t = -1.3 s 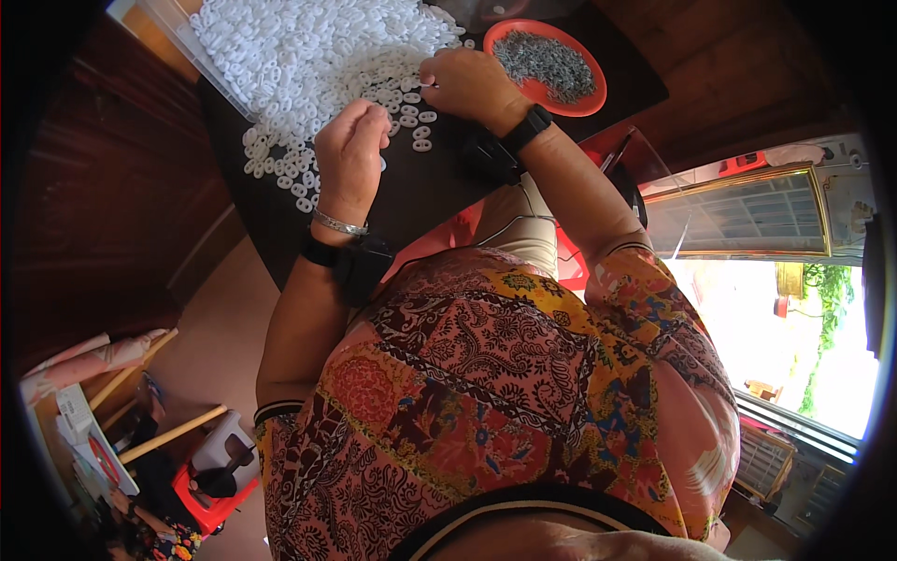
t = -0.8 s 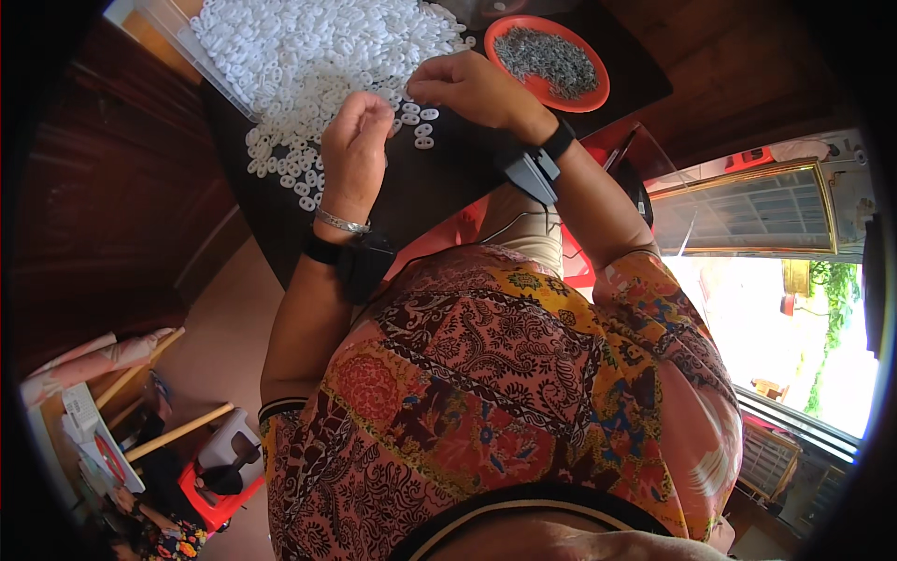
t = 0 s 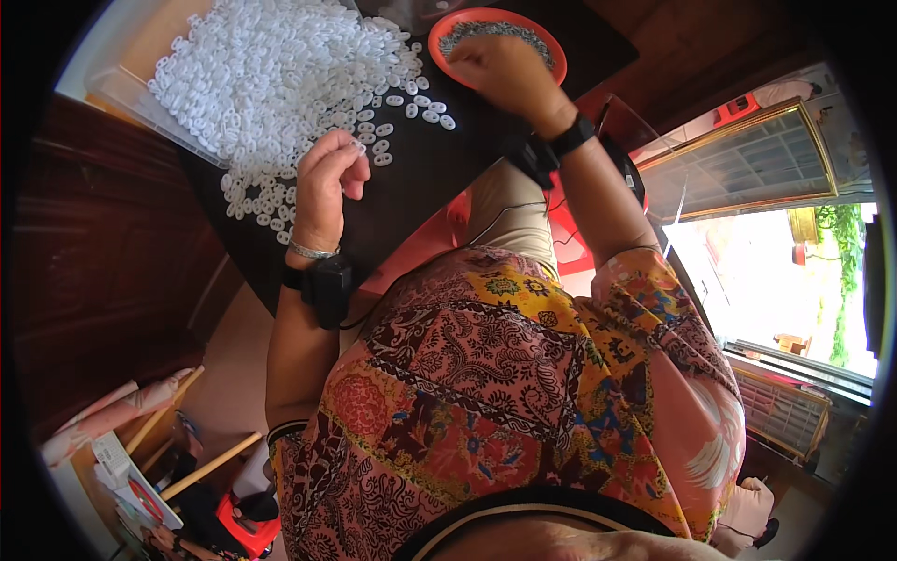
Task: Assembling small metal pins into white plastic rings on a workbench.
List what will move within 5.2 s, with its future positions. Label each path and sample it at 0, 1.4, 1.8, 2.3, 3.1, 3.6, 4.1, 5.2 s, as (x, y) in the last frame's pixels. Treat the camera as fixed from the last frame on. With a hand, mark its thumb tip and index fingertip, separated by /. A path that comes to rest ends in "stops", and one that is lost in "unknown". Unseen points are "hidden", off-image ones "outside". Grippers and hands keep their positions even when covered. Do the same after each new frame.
white oval plastic ring: (359, 146) (354, 144) (346, 142) (353, 140) (351, 144) (360, 146) (326, 136) (343, 141)
small metal pins: hidden hidden (469, 61) (389, 101) (353, 138) (360, 142) (327, 135) (344, 140)
left hand: (353, 146)/(360, 161) (349, 145)/(357, 158) (337, 142)/(347, 154) (347, 142)/(354, 152) (354, 146)/(361, 161) (358, 147)/(365, 161) (320, 136)/(329, 150) (335, 140)/(344, 154)
right hand: (457, 68)/(457, 63) (483, 55)/(483, 52) (489, 63)/(490, 56) (404, 98)/(398, 100) (360, 137)/(360, 140) (368, 141)/(367, 143) (386, 160)/(378, 153) (382, 117)/(373, 124)

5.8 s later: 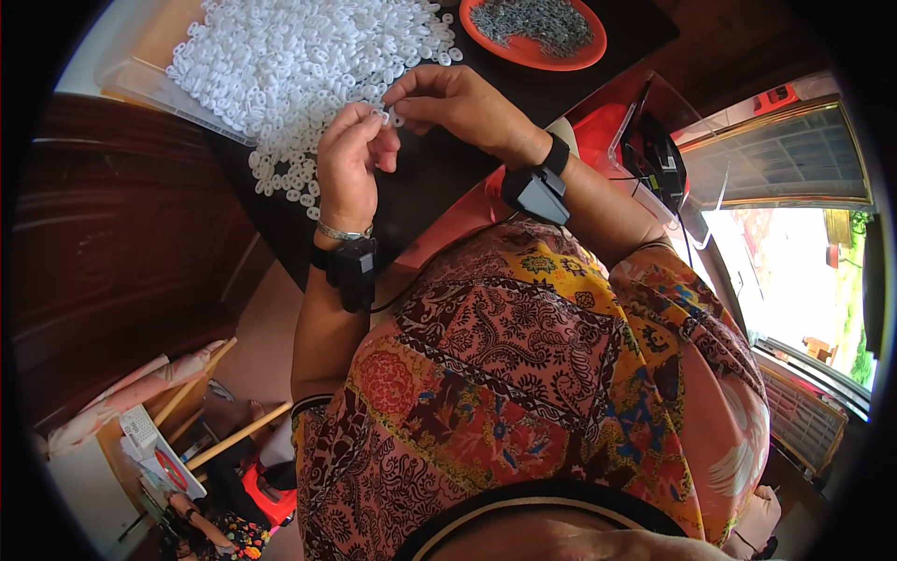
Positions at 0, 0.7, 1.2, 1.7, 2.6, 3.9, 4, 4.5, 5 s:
white oval plastic ring: (381, 116) (382, 116) (386, 116) (386, 118) (390, 119) (403, 126) (403, 126) (400, 127) outside
small metal pins: (383, 115) (383, 115) (387, 116) (387, 117) (392, 118) (404, 126) (404, 126) hidden hidden
white oval plastic ring: (384, 108) (394, 96) (390, 98) (386, 107) (392, 114) (404, 123) (404, 124) (402, 125) outside
left hand: (369, 114)/(384, 122) (374, 115)/(384, 127) (379, 118)/(388, 129) (380, 119)/(388, 132) (375, 112)/(397, 122) (386, 117)/(401, 135) (386, 119)/(401, 137) (390, 122)/(404, 144) (367, 114)/(384, 130)
right hand: (397, 110)/(390, 105) (406, 93)/(396, 86) (403, 98)/(393, 90) (401, 110)/(392, 102) (399, 135)/(391, 107) (405, 141)/(398, 116) (406, 141)/(398, 117) (408, 142)/(403, 125) outside

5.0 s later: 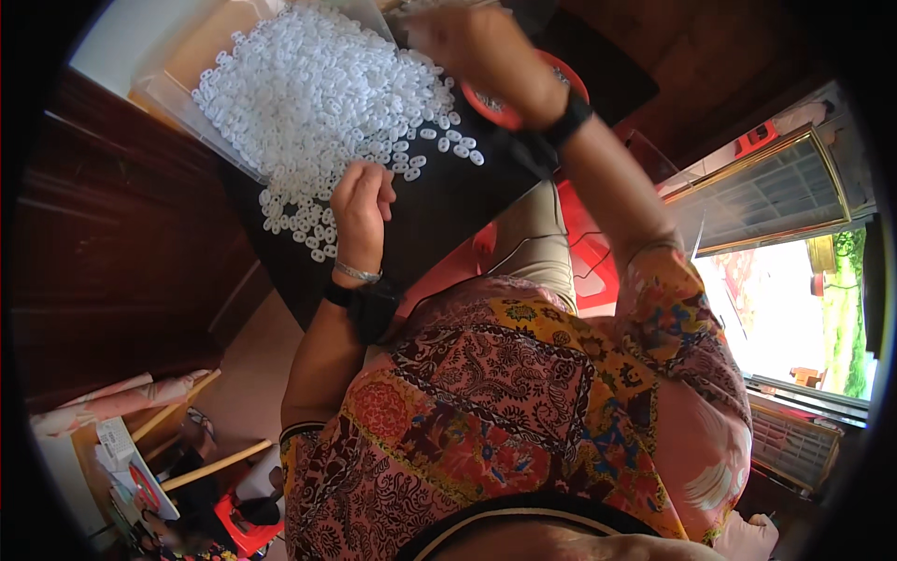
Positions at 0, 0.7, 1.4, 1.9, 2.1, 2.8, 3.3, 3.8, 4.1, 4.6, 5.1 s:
white oval plastic ring: hidden hidden hidden (411, 123) (397, 132) (388, 166) (391, 173) (390, 170) (385, 167) (395, 168) (398, 173)
small metal pins: hidden hidden hidden hidden hidden hidden hidden hidden (496, 97) (440, 122) (395, 161)
left hand: (373, 167)/(387, 182) (363, 159)/(371, 166) (363, 158)/(371, 168) (366, 160)/(373, 169) (366, 160)/(374, 168) (383, 164)/(395, 176) (386, 172)/(391, 186) (384, 172)/(390, 184) (378, 168)/(386, 180) (390, 171)/(397, 181) (393, 174)/(396, 190)
right hand: (421, 38)/(418, 24) (414, 122)/(416, 120) (409, 125)/(407, 118) (415, 132)/(412, 125) (404, 136)/(403, 129) (399, 169)/(400, 162) (509, 92)/(503, 91) (510, 101)/(508, 100) (508, 99)/(510, 97) (451, 118)/(444, 119) (400, 157)/(398, 165)

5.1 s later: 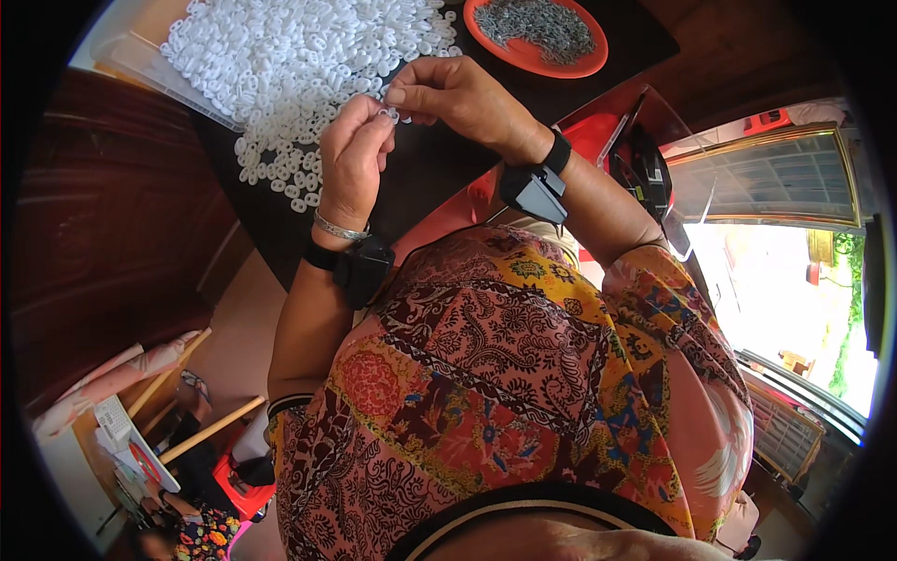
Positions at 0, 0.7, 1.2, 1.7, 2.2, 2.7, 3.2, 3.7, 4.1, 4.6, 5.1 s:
white oval plastic ring: (390, 114) (391, 116) (391, 118) (388, 115) (335, 101) (352, 104) (361, 109) (369, 107) (382, 113) stops
small metal pins: (385, 100) (388, 104) (390, 115) (387, 112) (336, 99) (353, 102) (363, 107) (370, 106) (384, 111) (387, 115) (390, 116)
white oval plastic ring: hidden hidden hidden hidden (409, 112) (401, 100) (390, 102) (373, 101) (387, 86) (383, 98) (385, 96)
right hand: (392, 95)/(389, 105) (394, 98)/(393, 107) (397, 110)/(406, 109) (402, 103)/(407, 96) (411, 114)/(408, 103) (410, 100)/(396, 98) (399, 96)/(393, 97) (387, 97)/(378, 94) (407, 84)/(397, 82) (400, 95)/(392, 93) (402, 95)/(391, 90)

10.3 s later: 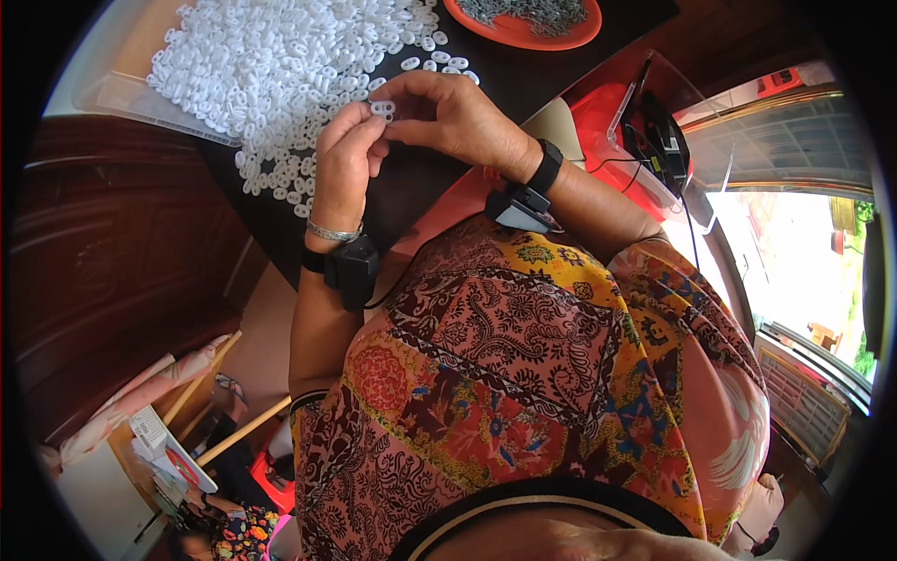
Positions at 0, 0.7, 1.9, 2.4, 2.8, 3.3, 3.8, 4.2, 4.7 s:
white oval plastic ring: (383, 112) (385, 115) (393, 124) (392, 120) (394, 113) (372, 110) (360, 107) (360, 120) (371, 121)
small metal pins: (384, 111) (387, 115) hidden hidden hidden hidden (360, 105) (362, 120) hidden
white oval plastic ring: (381, 108) (385, 112) (393, 122) (393, 118) (395, 111) (373, 108) (358, 102) (359, 117) (372, 119)
left hand: (377, 114)/(390, 122) (372, 108)/(383, 129) (373, 117)/(382, 140) (375, 114)/(389, 138) (374, 109)/(393, 130) (351, 110)/(371, 130) (344, 109)/(362, 127) (337, 115)/(353, 145) (357, 117)/(364, 141)
right hand: (394, 131)/(379, 99) (388, 136)/(376, 97) (395, 136)/(385, 116) (395, 131)/(387, 115) (395, 127)/(387, 109) (371, 124)/(362, 105) (366, 127)/(352, 96) (367, 142)/(357, 107) (381, 137)/(388, 117)

